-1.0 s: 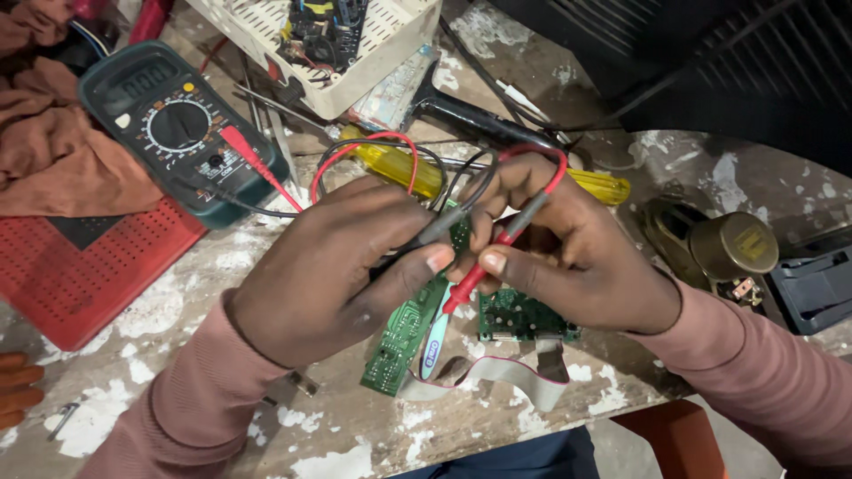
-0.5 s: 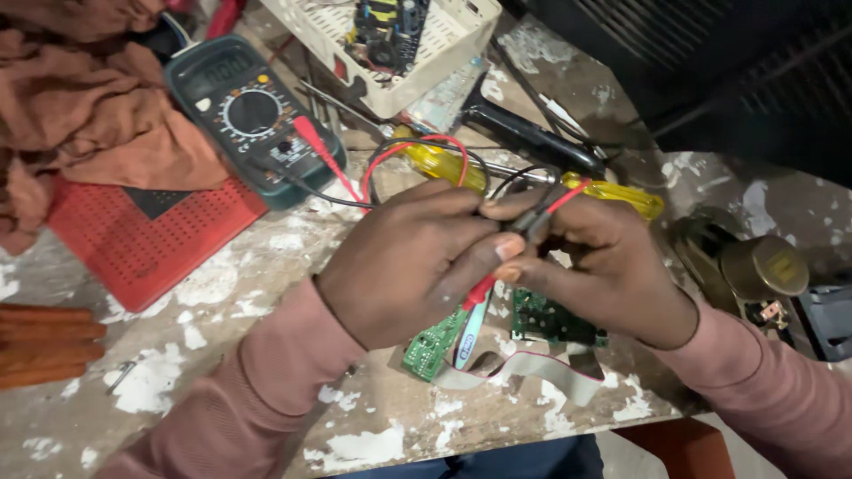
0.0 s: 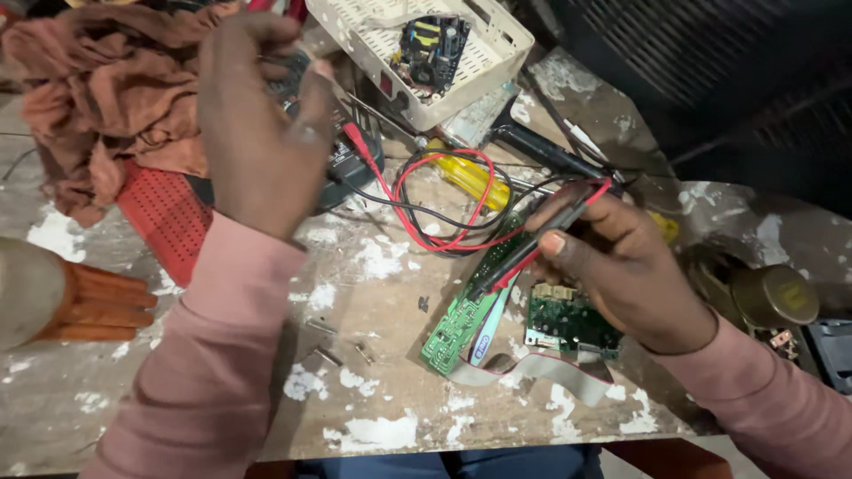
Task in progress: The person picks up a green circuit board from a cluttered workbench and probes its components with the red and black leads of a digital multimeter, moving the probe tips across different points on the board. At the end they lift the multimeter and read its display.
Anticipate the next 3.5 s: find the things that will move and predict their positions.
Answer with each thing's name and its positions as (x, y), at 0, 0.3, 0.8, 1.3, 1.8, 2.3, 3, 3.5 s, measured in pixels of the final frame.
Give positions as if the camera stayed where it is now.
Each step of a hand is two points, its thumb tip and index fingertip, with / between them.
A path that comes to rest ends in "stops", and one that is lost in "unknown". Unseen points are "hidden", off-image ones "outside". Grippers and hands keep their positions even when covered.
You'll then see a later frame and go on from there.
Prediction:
dark green digital multimeter: (333, 144) (333, 144) (314, 130) (315, 132) (321, 130) hidden (387, 121) (379, 124)
red multimeter probe with lead: (527, 258) (527, 262) (534, 281) (539, 344) stops
black multimeter probe with lead: (514, 257) (516, 256) (520, 271) (537, 317) stops
left hand: (320, 83)/(294, 50) (323, 105)/(245, 45) (310, 99)/(240, 55) (324, 92)/(264, 58) (325, 63)/outside (355, 70)/(295, 22) (330, 58)/(301, 31) (228, 72)/(377, 23)
right hand: (553, 239)/(540, 226) (546, 235)/(533, 226) (543, 257)/(576, 287) (624, 428)/(675, 390) (728, 366)/(697, 369) (580, 309)/(581, 293) (455, 197)/(446, 149) (454, 203)/(443, 155)

